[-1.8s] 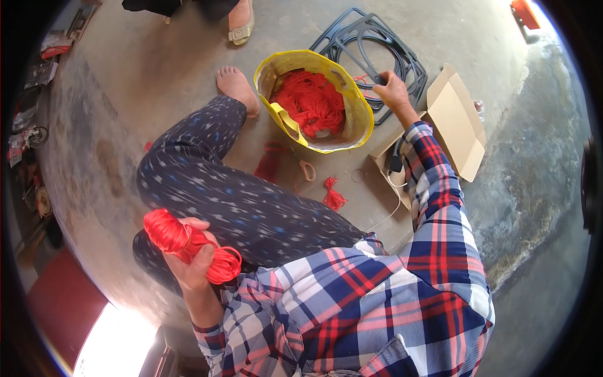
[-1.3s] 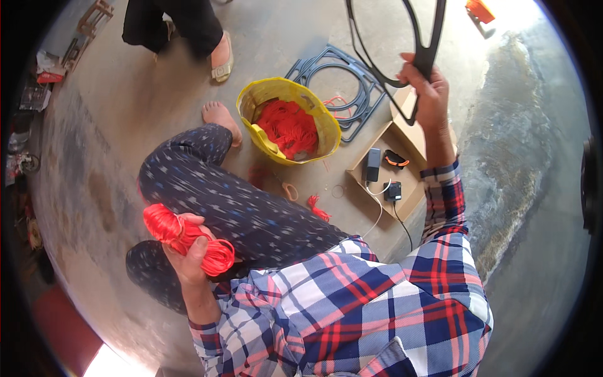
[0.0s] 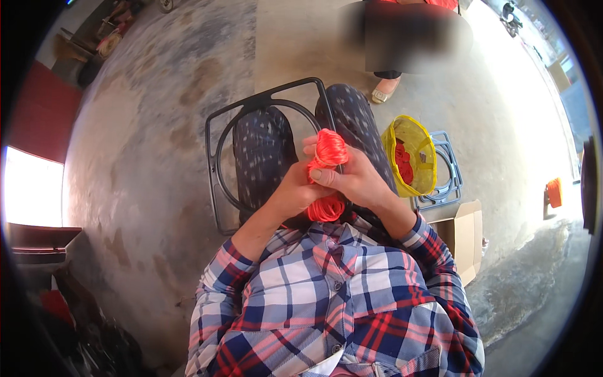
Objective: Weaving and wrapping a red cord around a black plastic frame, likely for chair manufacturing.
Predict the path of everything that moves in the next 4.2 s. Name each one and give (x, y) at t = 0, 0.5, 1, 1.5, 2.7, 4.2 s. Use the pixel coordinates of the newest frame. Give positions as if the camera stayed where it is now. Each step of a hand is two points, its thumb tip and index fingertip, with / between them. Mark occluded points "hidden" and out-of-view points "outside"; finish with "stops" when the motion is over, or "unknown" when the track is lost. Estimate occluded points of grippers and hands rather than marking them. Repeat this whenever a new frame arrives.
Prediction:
bundle of red cord: (327, 174) (418, 129) (350, 176) (372, 175) (382, 156) (411, 168)
black plastic frame with inner ring: (273, 156) (273, 156) (273, 156) (273, 156) (283, 133) (240, 74)
left hand: (333, 186)/(335, 166) (319, 177)/(327, 188) (317, 170)/(316, 176) (314, 179)/(310, 169) (297, 192)/(296, 178) (278, 150)/(250, 153)
right hand: (322, 172)/(320, 141) (432, 102)/(427, 94) (335, 176)/(331, 163) (355, 164)/(357, 162) (378, 135)/(377, 135) (424, 148)/(424, 148)

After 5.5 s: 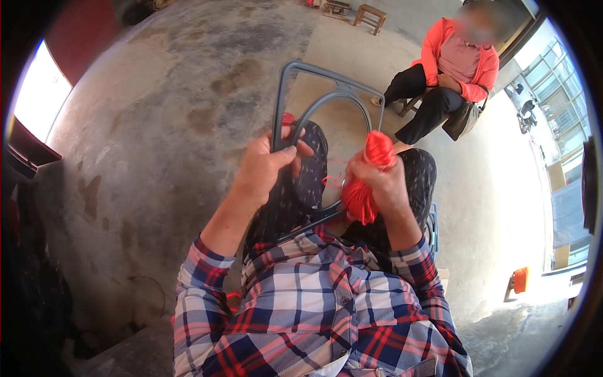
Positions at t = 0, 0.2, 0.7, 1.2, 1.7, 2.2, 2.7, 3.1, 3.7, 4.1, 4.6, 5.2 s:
bundle of red cord: (367, 176) (374, 148) (333, 193) (345, 181) (335, 177) (339, 177) (353, 183) (342, 170) (336, 142) (450, 199) (420, 192) (380, 178)
black plastic frame with inner ring: (328, 151) (329, 168) (331, 169) (327, 175) (333, 173) (334, 171) (328, 171) (345, 175) (355, 182) (334, 174) (322, 171) (319, 174)
left hand: (295, 147)/(302, 134) (304, 167)/(311, 159) (303, 169)/(303, 162) (305, 183)/(297, 172) (313, 178)/(305, 175) (315, 171)/(311, 173) (299, 172)/(299, 169) (323, 176)/(336, 157) (323, 189)/(324, 185) (305, 171)/(304, 174) (292, 169)/(293, 162) (290, 171)/(287, 162)
right hand: (353, 165)/(352, 167) (360, 130)/(360, 132) (318, 189)/(320, 185) (326, 172)/(325, 161) (314, 162)/(315, 157) (319, 161)/(317, 160) (365, 178)/(356, 143) (365, 141)/(349, 140) (366, 135)/(348, 128) (467, 189)/(458, 173) (440, 182)/(430, 172) (397, 187)/(383, 162)

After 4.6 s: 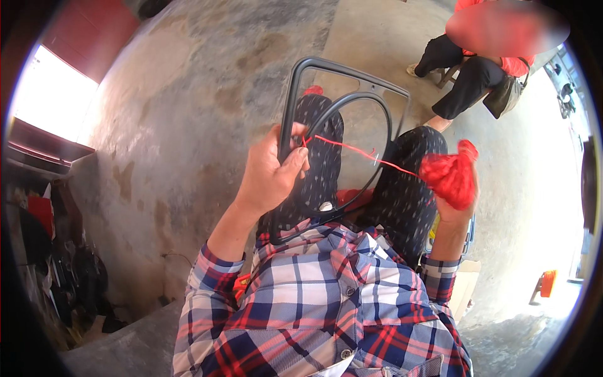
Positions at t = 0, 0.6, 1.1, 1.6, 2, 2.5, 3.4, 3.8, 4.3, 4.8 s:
bundle of red cord: (452, 175) (401, 160) (343, 156) (353, 115) (423, 196) (359, 165) (371, 186) (430, 186) (359, 169) (353, 174)
black plastic frame with inner ring: (339, 149) (339, 152) (369, 160) (370, 161) (352, 154) (357, 152) (348, 150) (345, 149) (353, 150) (347, 150)
left hand: (302, 149)/(304, 141) (300, 151)/(299, 141) (330, 172)/(346, 142) (324, 169)/(322, 163) (313, 157)/(310, 149) (319, 155)/(318, 151) (316, 150)/(317, 130) (311, 146)/(309, 130) (316, 150)/(312, 144) (312, 146)/(314, 139)
right hand: (475, 166)/(465, 153) (419, 172)/(406, 141) (391, 138)/(375, 140) (380, 112)/(367, 107) (459, 182)/(417, 158) (344, 163)/(354, 145) (346, 191)/(357, 175) (450, 184)/(443, 163) (349, 160)/(338, 142) (343, 177)/(347, 168)

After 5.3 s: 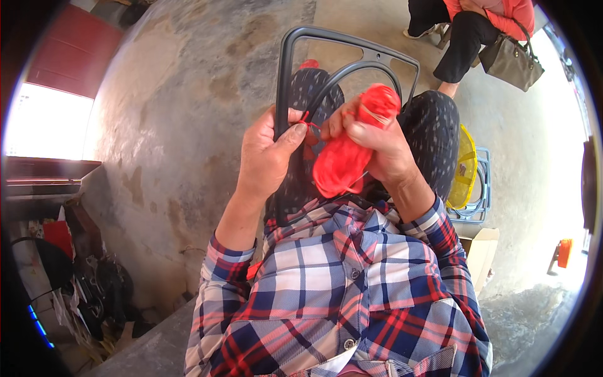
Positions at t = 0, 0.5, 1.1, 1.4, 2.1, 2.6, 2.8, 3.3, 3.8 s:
bundle of red cord: (356, 139) (338, 125) (367, 130) (383, 144) (401, 108) (342, 114) (325, 124) (333, 112) (332, 112)
black plastic frame with inner ring: (343, 123) (347, 123) (345, 126) (339, 122) (341, 126) (360, 119) (354, 124) (361, 118) (361, 121)
left hand: (303, 124)/(305, 117) (294, 124)/(311, 116) (284, 118)/(304, 120) (309, 131)/(299, 123) (300, 121)/(303, 127) (314, 123)/(320, 97) (310, 134)/(315, 105) (317, 124)/(323, 96) (317, 120)/(322, 95)
right hand: (353, 129)/(349, 118) (314, 117)/(322, 111) (352, 120)/(356, 115) (368, 138)/(371, 120) (401, 81)/(388, 60) (345, 100)/(352, 73) (321, 116)/(326, 89) unknown

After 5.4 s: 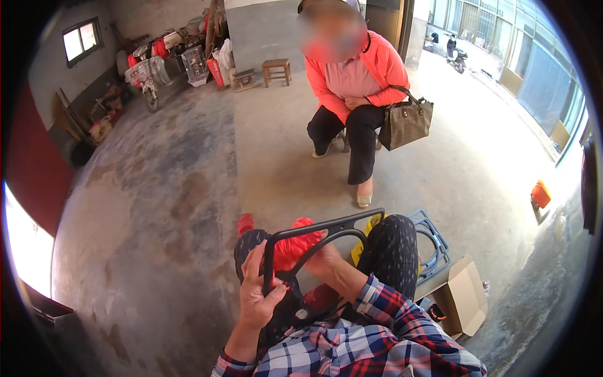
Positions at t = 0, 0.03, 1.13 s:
bundle of red cord: (294, 245) (295, 246) (371, 253)
black plastic frame with inner ring: (320, 271) (320, 270) (289, 273)
left hand: (284, 286)/(274, 257) (285, 284)/(272, 253) (252, 275)/(257, 275)
right hand: (314, 230)/(300, 232) (326, 228)/(310, 230) (378, 230)/(366, 231)

